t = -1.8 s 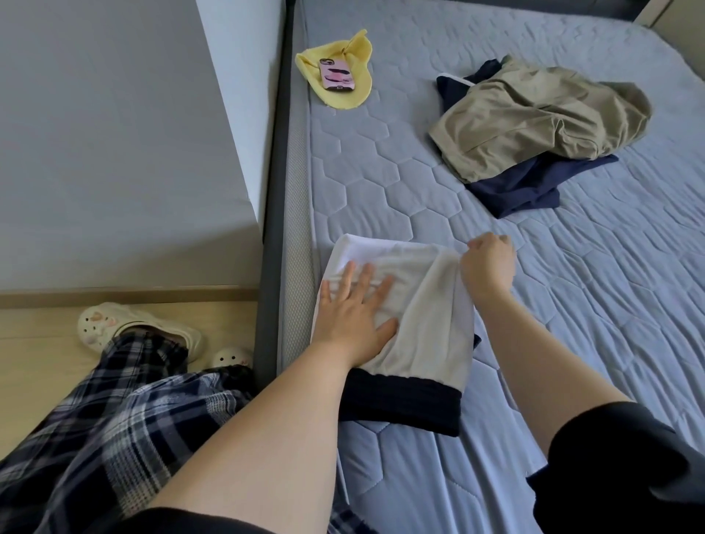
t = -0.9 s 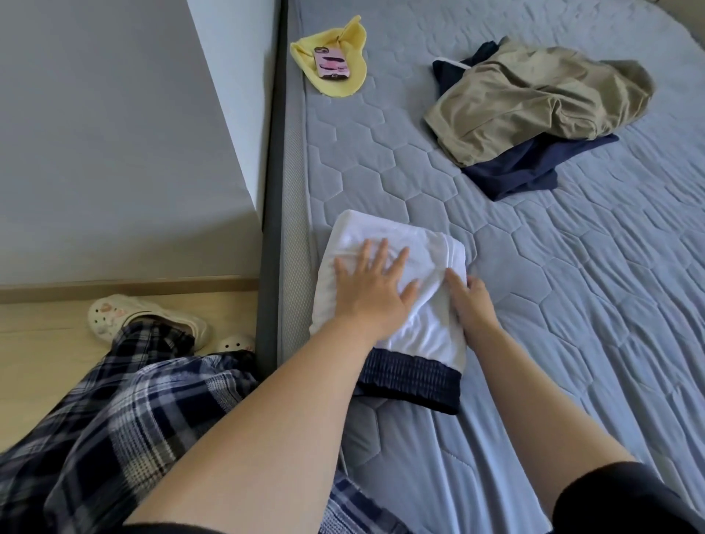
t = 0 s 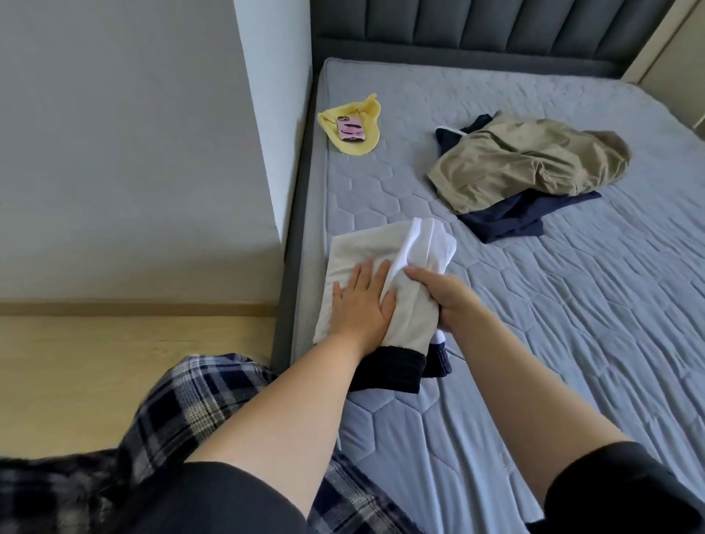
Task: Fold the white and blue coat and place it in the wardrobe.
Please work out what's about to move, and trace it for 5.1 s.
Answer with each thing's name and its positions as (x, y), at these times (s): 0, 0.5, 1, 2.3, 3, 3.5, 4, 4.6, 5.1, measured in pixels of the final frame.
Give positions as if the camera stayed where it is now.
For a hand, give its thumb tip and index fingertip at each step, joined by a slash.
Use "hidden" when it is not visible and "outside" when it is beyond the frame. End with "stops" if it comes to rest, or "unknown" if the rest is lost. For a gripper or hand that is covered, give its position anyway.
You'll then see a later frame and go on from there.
folded white and navy coat: (391, 299) (156, 218) outside hidden hidden hidden hidden hidden hidden
left hand: (390, 286)/(383, 257) (153, 207)/(144, 207) outside unknown
right hand: (401, 270)/(405, 282) (179, 198)/(192, 203) outside unknown

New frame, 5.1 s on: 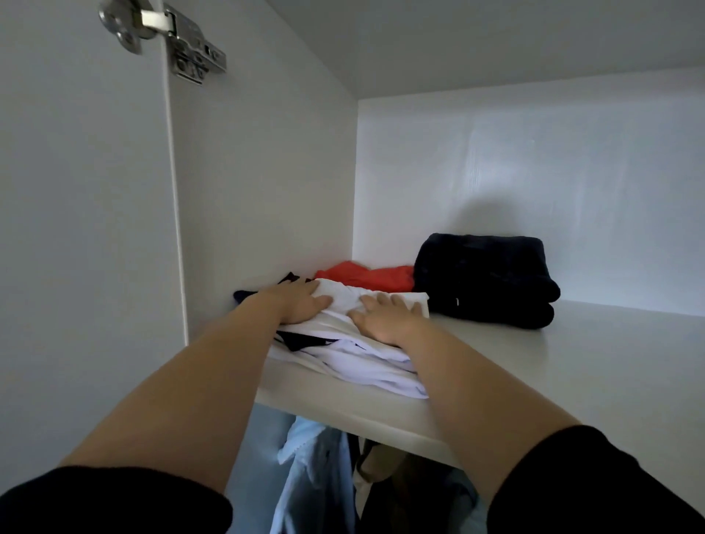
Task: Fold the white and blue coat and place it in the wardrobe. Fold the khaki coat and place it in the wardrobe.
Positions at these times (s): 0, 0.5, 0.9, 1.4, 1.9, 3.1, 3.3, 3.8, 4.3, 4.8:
folded white and navy coat: (339, 330) (345, 334) (313, 353) (237, 441) (237, 441) hidden hidden hidden hidden hidden
left hand: (328, 297)/(316, 279) (338, 299)/(328, 297) (379, 358)/(382, 326) outside unknown
right hand: (352, 311)/(362, 295) (369, 316)/(378, 315) (433, 360)/(440, 346) unknown

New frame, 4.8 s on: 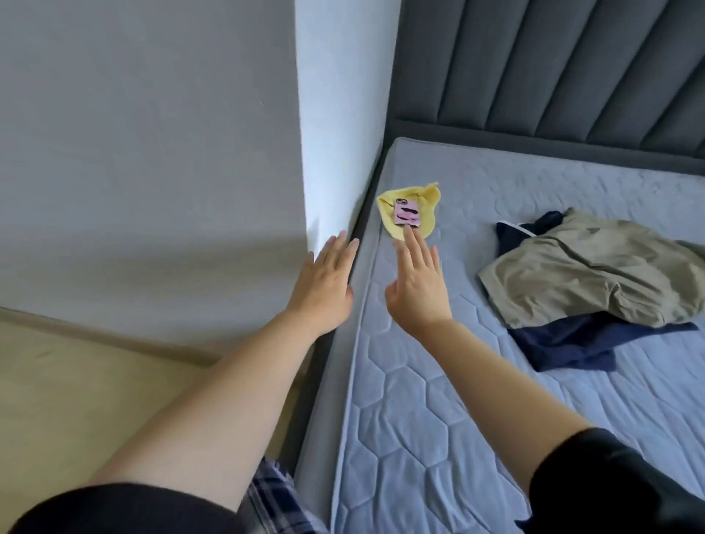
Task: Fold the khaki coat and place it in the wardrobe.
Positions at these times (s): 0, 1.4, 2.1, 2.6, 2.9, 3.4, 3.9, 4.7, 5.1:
khaki hooded coat: (595, 270) (591, 293) (563, 318) (508, 355) (481, 356) (431, 387) (436, 385) (397, 388) (397, 383)
left hand: (346, 281)/(352, 235) (444, 399)/(435, 354) (384, 418)/(385, 401) (373, 378)/(384, 397) (356, 409)/(367, 392) (320, 351)/(335, 351) (365, 394)/(369, 345) (350, 377)/(343, 339) (327, 367)/(333, 353)
right hand: (402, 282)/(397, 241) (474, 367)/(479, 371) (483, 381)/(484, 392) (392, 415)/(381, 428) (458, 421)/(451, 398) (378, 368)/(363, 361) (487, 414)/(509, 414) (409, 391)/(408, 395) (444, 316)/(446, 329)

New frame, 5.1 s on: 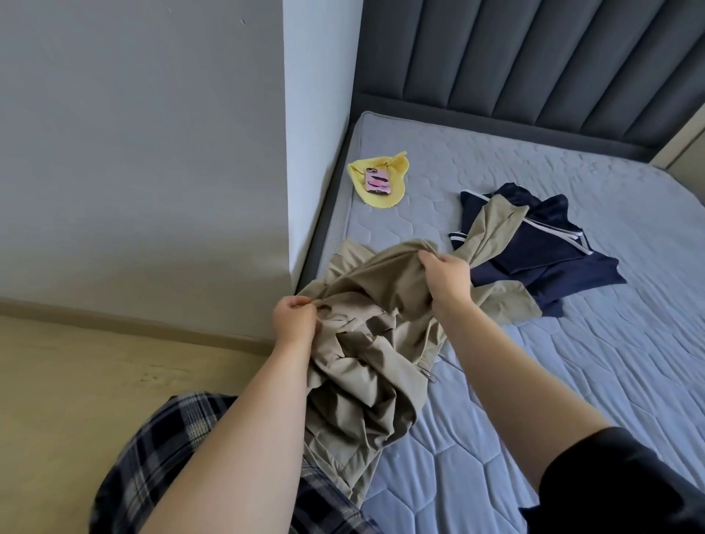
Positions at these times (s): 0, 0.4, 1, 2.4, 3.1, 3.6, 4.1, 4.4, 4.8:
khaki hooded coat: (372, 336) (364, 346) (362, 338) (359, 346) (361, 352) (364, 355) (245, 270) outside outside
left hand: (309, 313)/(313, 299) (319, 324)/(316, 312) (274, 308)/(278, 306) (277, 311)/(258, 292) (291, 311)/(297, 305) (332, 297)/(317, 278) (23, 62)/(37, 20) unknown
right hand: (421, 255)/(424, 265) (372, 255)/(357, 244) (404, 253)/(401, 259) (379, 273)/(375, 269) (391, 269)/(381, 271) (377, 275)/(367, 260) (159, 26)/outside unknown

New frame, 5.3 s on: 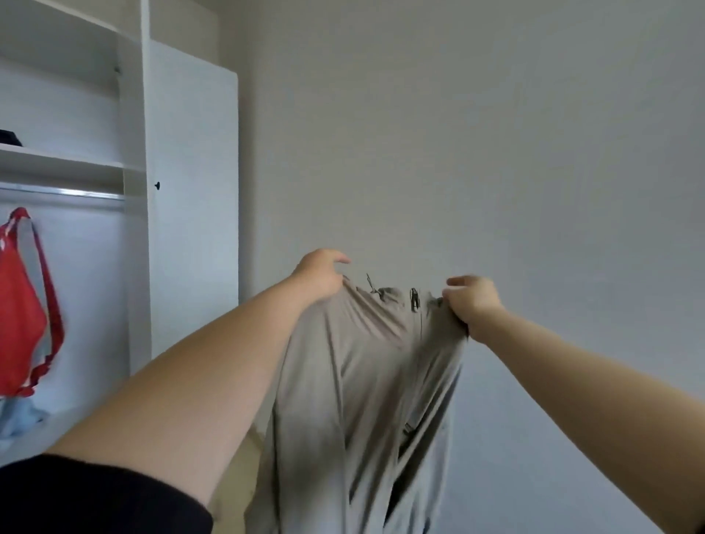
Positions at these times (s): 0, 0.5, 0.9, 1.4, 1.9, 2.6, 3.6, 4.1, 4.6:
khaki hooded coat: (363, 407) (351, 440) (401, 442) (389, 495) (370, 491) (373, 499) (381, 508) (422, 397) (447, 455)
left hand: (335, 269)/(343, 255) (314, 258)/(311, 248) (329, 303)/(324, 290) (364, 365)/(352, 333) (372, 318)/(367, 278) (362, 313)/(352, 272) (372, 362)/(351, 311) (338, 358)/(360, 332) (379, 377)/(383, 398)
right hand: (444, 298)/(443, 294) (440, 303)/(440, 303) (459, 292)/(462, 313) (459, 355)/(442, 357) (462, 375)/(434, 412) (450, 474)/(419, 434) (456, 380)/(448, 375) (513, 339)/(499, 333) (507, 307)/(502, 305)

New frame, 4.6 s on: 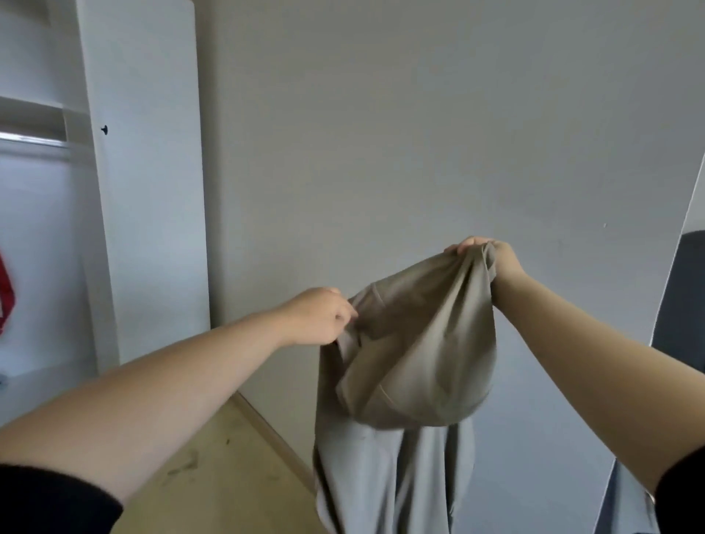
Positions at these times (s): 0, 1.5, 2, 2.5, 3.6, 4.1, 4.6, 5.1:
khaki hooded coat: (402, 391) (366, 434) (402, 435) (419, 446) (388, 442) (368, 433) (415, 449) (638, 484)
left hand: (342, 324)/(344, 343) (362, 318)/(352, 314) (400, 315)/(397, 326) (407, 362)/(408, 349) (345, 325)/(341, 326) (347, 348)/(338, 352) (389, 348)/(371, 350) (592, 247)/(543, 244)
right hand: (465, 258)/(459, 255) (433, 279)/(421, 303) (442, 292)/(439, 295) (450, 282)/(446, 305) (468, 325)/(457, 315) (422, 325)/(416, 335) (470, 393)/(477, 376) outside

